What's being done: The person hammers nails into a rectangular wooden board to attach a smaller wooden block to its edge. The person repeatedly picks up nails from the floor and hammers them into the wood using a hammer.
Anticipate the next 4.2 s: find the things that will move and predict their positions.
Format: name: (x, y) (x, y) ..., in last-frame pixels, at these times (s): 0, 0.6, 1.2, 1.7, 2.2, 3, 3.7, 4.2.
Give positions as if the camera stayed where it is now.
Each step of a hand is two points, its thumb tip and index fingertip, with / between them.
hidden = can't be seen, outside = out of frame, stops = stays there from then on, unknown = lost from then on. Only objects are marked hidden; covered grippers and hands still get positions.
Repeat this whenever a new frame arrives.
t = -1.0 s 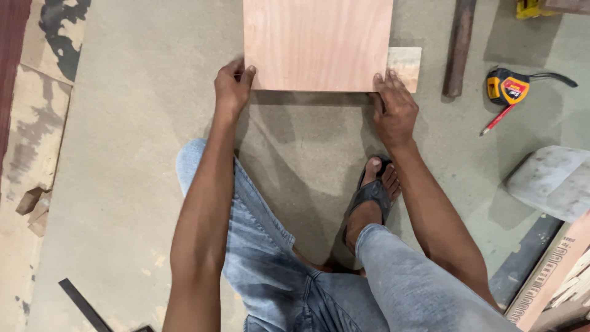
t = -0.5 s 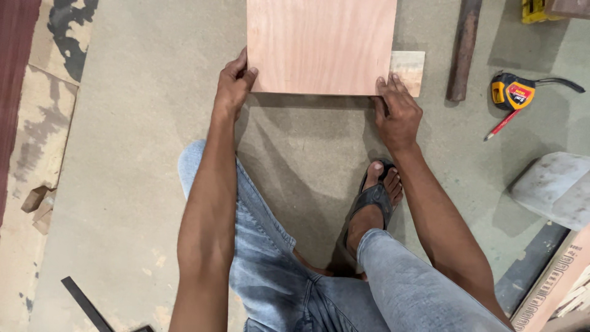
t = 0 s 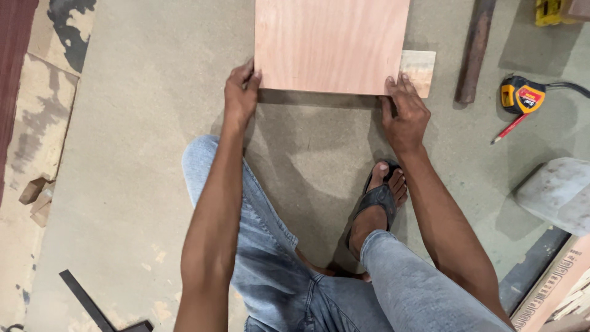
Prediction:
rectangular plywood board: (330, 46) (330, 38) (329, 47) (337, 27) (324, 33) (332, 43) (323, 61) (328, 53)
left hand: (257, 74)/(254, 58) (261, 91)/(258, 75) (261, 73)/(257, 57) (273, 74)/(262, 55) (265, 78)/(258, 64) (263, 76)/(262, 64) (270, 103)/(255, 73) (304, 116)/(306, 77)
right hand: (384, 95)/(389, 80) (383, 97)/(388, 81) (383, 99)/(387, 83) (389, 104)/(392, 92) (398, 107)/(400, 87) (381, 107)/(382, 92) (380, 109)/(383, 94) (384, 112)/(388, 97)

